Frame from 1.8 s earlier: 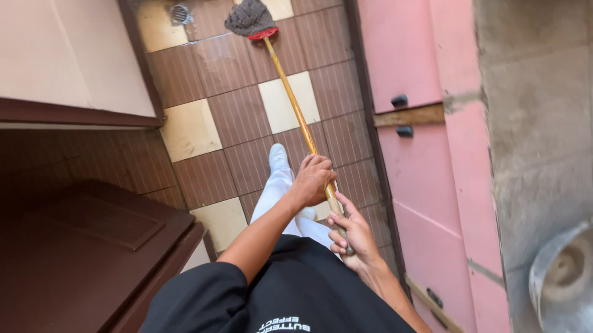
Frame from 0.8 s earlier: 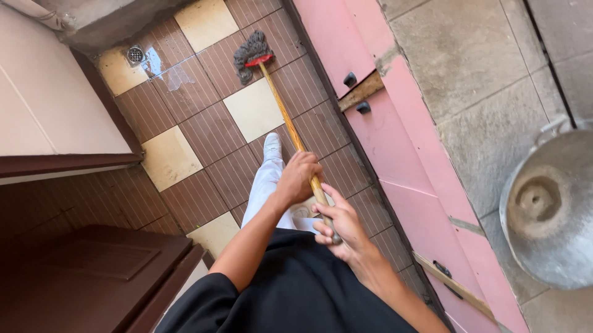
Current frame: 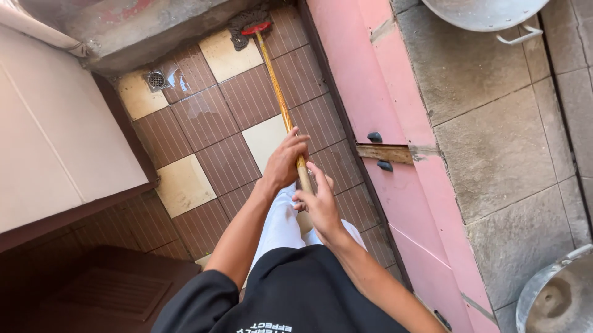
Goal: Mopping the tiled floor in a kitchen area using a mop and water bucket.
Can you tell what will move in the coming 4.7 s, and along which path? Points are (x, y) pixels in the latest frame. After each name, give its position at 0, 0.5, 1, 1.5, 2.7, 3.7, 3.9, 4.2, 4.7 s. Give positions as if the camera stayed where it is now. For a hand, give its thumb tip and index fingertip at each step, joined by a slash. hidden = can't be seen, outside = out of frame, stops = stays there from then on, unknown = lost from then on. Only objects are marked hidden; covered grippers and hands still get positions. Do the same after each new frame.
string mop with wooden handle: (280, 97) (308, 154) (386, 262) (376, 224) (358, 154) (399, 192) (373, 150) (343, 76) (329, 140)
left hand: (305, 162)/(303, 157) (361, 227)/(343, 225) (426, 328)/(401, 322) (410, 290)/(395, 294) (403, 239)/(396, 237) (415, 254)/(409, 256) (392, 218)/(386, 219) (365, 147)/(363, 148) (370, 217)/(366, 218)
right hand: (298, 189)/(304, 166) (335, 249)/(335, 250) outside (385, 326)/(398, 332) (388, 258)/(400, 268) (419, 288)/(430, 297) (389, 241)/(399, 251) (356, 152)/(367, 164) (359, 241)/(375, 251)

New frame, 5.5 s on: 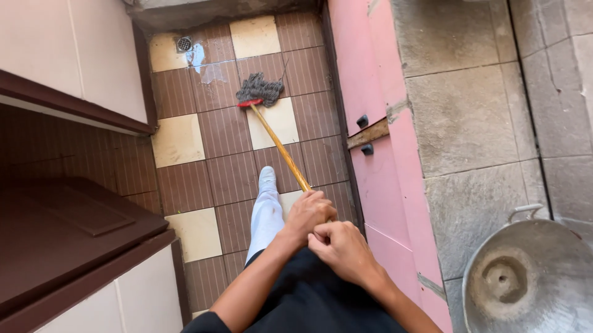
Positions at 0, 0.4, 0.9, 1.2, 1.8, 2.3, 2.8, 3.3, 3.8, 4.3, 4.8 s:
string mop with wooden handle: (277, 142) (226, 77) (180, 17) (187, 52) (237, 162) (215, 147) (145, 41) (131, 22) (177, 92) (219, 159) (170, 120)
left hand: (330, 221)/(329, 221) (274, 145)/(270, 148) (234, 94)/(232, 97) (245, 135)/(240, 138) (312, 234)/(310, 233) (281, 213)/(275, 213) (214, 109)/(211, 113) (199, 94)/(196, 99) (251, 161)/(250, 162) (307, 219)/(303, 220) (248, 174)/(240, 176)
right hand: (311, 238)/(327, 246) (248, 151)/(262, 161) (199, 87)/(210, 98) (208, 136)/(223, 145) (286, 255)/(311, 263) (249, 231)/(266, 239) (169, 108)/(185, 119) (150, 86)/(166, 97) (213, 175)/(233, 181) (275, 252)/(298, 253) (211, 193)/(228, 197)

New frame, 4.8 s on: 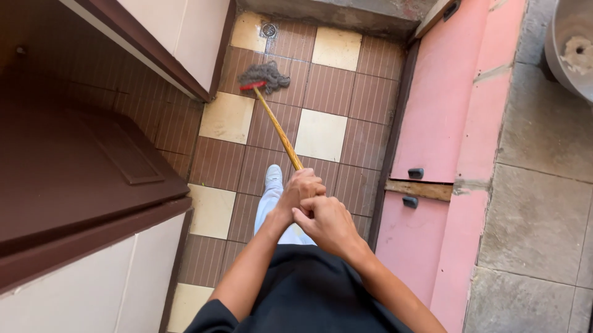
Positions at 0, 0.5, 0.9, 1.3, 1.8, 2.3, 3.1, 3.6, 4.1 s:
string mop with wooden handle: (277, 125) (235, 17) (246, 16) (268, 79) (313, 173) (286, 126) (261, 46) (300, 129) (365, 229)
left hand: (322, 199)/(312, 198) (270, 90)/(264, 92) (275, 89)/(272, 91) (302, 168)/(301, 170) (362, 261)/(363, 256) (319, 212)/(315, 212) (285, 138)/(282, 139) (319, 228)/(318, 224) (357, 314)/(355, 303)
right hand: (296, 213)/(309, 222) (236, 84)/(243, 96) (247, 77)/(252, 89) (279, 170)/(291, 183) (337, 289)/(356, 292) (298, 223)/(309, 232) (264, 130)/(271, 144) (303, 226)/(309, 242) (348, 324)/outside

